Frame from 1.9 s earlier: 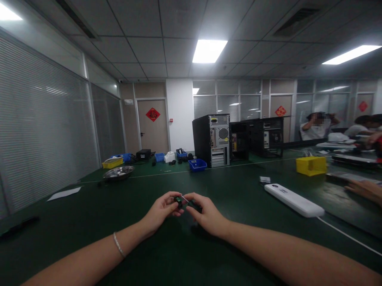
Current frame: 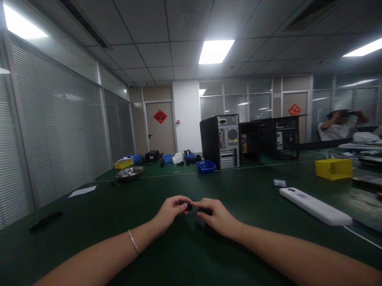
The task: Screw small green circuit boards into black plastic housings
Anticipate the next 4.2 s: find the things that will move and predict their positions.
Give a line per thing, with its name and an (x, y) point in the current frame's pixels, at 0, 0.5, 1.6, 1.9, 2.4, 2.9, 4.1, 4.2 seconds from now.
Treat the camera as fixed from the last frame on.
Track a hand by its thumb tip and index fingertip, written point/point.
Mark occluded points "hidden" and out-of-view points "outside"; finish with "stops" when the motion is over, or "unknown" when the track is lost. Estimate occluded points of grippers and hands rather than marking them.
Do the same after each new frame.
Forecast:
small screwdriver with green-black handle: (204, 211) (208, 203) (202, 210) (202, 209) (206, 201) (204, 205) (202, 208) (201, 207)
small black plastic housing: (189, 207) (190, 217) (186, 207) (191, 208) (192, 206) (193, 210) (191, 207) (191, 208)
small green circuit board: hidden hidden (196, 219) (196, 219) (196, 204) (195, 208) (193, 206) (193, 206)
left hand: (189, 206)/(192, 202) (193, 214)/(196, 216) (192, 213)/(193, 203) (193, 211)/(194, 203) (194, 214)/(194, 202) (196, 221)/(196, 202) (197, 219)/(192, 205) (197, 219)/(192, 205)
right hand: (199, 215)/(190, 203) (200, 206)/(196, 196) (203, 224)/(196, 213) (202, 226)/(196, 213) (199, 210)/(199, 203) (197, 213)/(197, 205) (198, 213)/(196, 208) (199, 214)/(195, 208)

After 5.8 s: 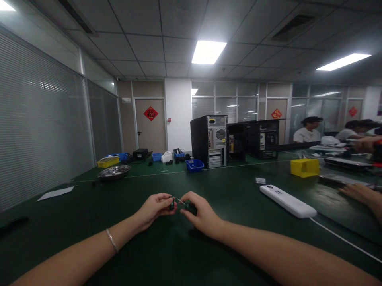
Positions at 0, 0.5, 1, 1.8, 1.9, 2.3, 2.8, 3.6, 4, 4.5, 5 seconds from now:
small black plastic housing: (172, 203) (179, 211) (134, 184) (171, 202) (171, 202) (173, 204) (174, 204) (175, 208) (176, 209) (176, 207) (169, 200)
small green circuit board: (172, 206) hidden hidden hidden hidden (171, 204) (172, 204) (173, 207) (174, 207) (174, 204) (168, 198)
left hand: (172, 197)/(173, 197) (179, 210)/(182, 208) (136, 185)/(140, 182) (171, 199)/(176, 198) (172, 199)/(175, 199) (175, 208)/(176, 202) (176, 209)/(178, 203) (176, 213)/(177, 206) (176, 214)/(178, 208) (177, 211)/(178, 203) (172, 204)/(176, 194)
right hand: (184, 213)/(180, 207) (182, 219)/(179, 210) (184, 216)/(180, 208) (185, 210)/(179, 201) (184, 213)/(177, 202) (184, 214)/(177, 206) (183, 209)/(182, 213) stops

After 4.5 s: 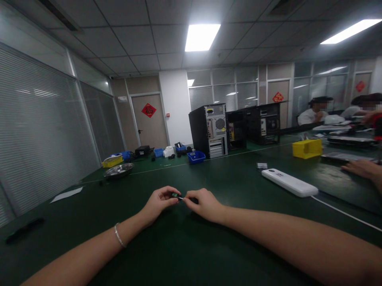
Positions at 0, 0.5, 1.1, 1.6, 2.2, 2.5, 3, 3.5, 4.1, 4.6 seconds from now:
small screwdriver with green-black handle: (191, 199) (191, 199) (192, 197) (191, 199) (193, 198) (204, 172) (196, 189) (193, 198) (194, 197) (211, 167)
small black plastic housing: (178, 198) (171, 192) (175, 192) (177, 197) (180, 200) (177, 195) (177, 194) (178, 198) (181, 199) (178, 195)
small green circuit board: (175, 195) (170, 190) hidden hidden hidden hidden (174, 192) (176, 196) (179, 196) hidden
left hand: (179, 201)/(180, 194) (174, 195)/(178, 186) (174, 193)/(179, 190) (178, 198)/(182, 194) (181, 200)/(186, 196) (177, 194)/(181, 190) (178, 197)/(180, 192) (179, 201)/(182, 196) (180, 200)/(185, 194) (179, 194)/(183, 189)
right hand: (185, 201)/(185, 205) (185, 200)/(186, 205) (186, 198)/(186, 203) (186, 199)/(186, 204) (185, 199)/(185, 205) (201, 170)/(200, 176) (190, 190)/(190, 197) (187, 200)/(187, 205) (186, 199)/(187, 206) (208, 166)/(207, 171)

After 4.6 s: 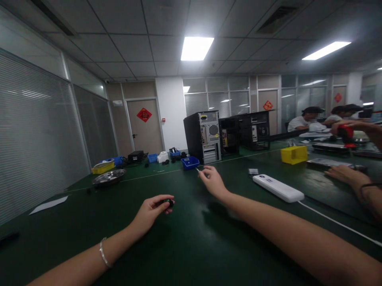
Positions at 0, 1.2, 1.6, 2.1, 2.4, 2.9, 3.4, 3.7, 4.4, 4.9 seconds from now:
small screwdriver with green-black handle: (204, 174) (190, 195) (187, 198) (181, 203) (183, 192) (179, 201) (176, 203) (177, 206) (176, 203) (175, 209)
small black plastic housing: (169, 203) hidden (163, 214) (169, 210) (170, 205) (168, 204) (168, 204) (168, 204) (153, 194) (124, 186)
small green circuit board: hidden hidden (175, 209) (175, 202) (175, 197) (171, 202) hidden hidden hidden hidden
left hand: (170, 203)/(175, 197) (176, 223)/(176, 214) (174, 219)/(169, 212) (171, 218)/(175, 205) (173, 212)/(173, 200) (172, 212)/(171, 201) (171, 211)/(170, 199) (170, 208)/(169, 200) (152, 191)/(155, 188) (123, 184)/(128, 180)
right hand: (201, 173)/(200, 178) (186, 195)/(186, 201) (182, 205)/(182, 202) (177, 213)/(175, 203) (176, 201)/(176, 195) (172, 209)/(172, 201) (174, 210)/(171, 202) (175, 213)/(169, 202) (174, 208)/(171, 200) (173, 215)/(168, 207)

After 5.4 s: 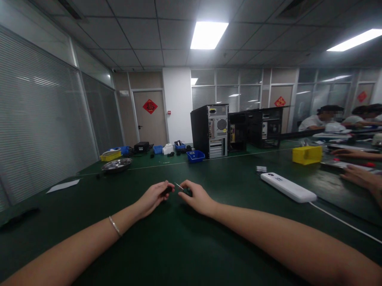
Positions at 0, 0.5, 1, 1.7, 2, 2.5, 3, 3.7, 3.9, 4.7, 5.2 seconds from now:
small screwdriver with green-black handle: (185, 191) (186, 193) (185, 195) (186, 198) (186, 197) (187, 196) (188, 195) (188, 194) (187, 194) (185, 194) (188, 190)
small black plastic housing: (169, 190) (169, 189) (173, 194) (169, 200) (169, 199) (172, 198) (174, 196) (174, 191) (173, 189) stops
small green circuit board: hidden (168, 189) (170, 192) (171, 200) (172, 198) (172, 197) (173, 194) (173, 189) (172, 186) hidden hidden
left hand: (169, 184)/(174, 186) (173, 193)/(175, 188) (174, 197)/(177, 192) (177, 204)/(181, 200) (178, 203)/(179, 198) (178, 204)/(181, 199) (178, 202)/(182, 196) (176, 195)/(177, 187) (175, 193)/(178, 183) (171, 189)/(174, 180) (170, 189)/(175, 183)
right hand: (180, 195)/(179, 190) (181, 194)/(177, 193) (180, 196)/(177, 197) (176, 200)/(182, 206) (176, 198)/(182, 206) (177, 197)/(183, 207) (178, 194)/(183, 205) (179, 193)/(181, 202) (180, 193)/(179, 201) (182, 193)/(181, 197) (183, 191)/(182, 195)

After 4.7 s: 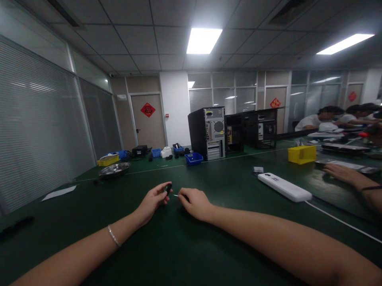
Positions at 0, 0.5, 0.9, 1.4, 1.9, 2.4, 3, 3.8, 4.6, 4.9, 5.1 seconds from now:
small black plastic housing: (169, 188) (170, 190) (172, 194) (175, 199) (171, 196) (178, 210) (177, 209) (175, 204) (176, 200) stops
small green circuit board: hidden hidden (173, 194) hidden hidden hidden hidden (181, 202) (177, 199) stops
left hand: (169, 193)/(172, 183) (168, 193)/(173, 186) (170, 196)/(177, 193) (173, 199)/(179, 196) (171, 195)/(177, 194) (176, 210)/(186, 208) (183, 222)/(182, 208) (177, 211)/(180, 199) (178, 209)/(180, 193) (177, 207)/(178, 194) (176, 205)/(178, 193)
right hand: (180, 197)/(179, 200) (181, 194)/(180, 198) (181, 195)/(180, 198) (180, 198)/(179, 201) (182, 194)/(181, 198) (182, 195)/(182, 200) (182, 195)/(181, 197) (183, 208)/(182, 200) (179, 206)/(178, 197) stops

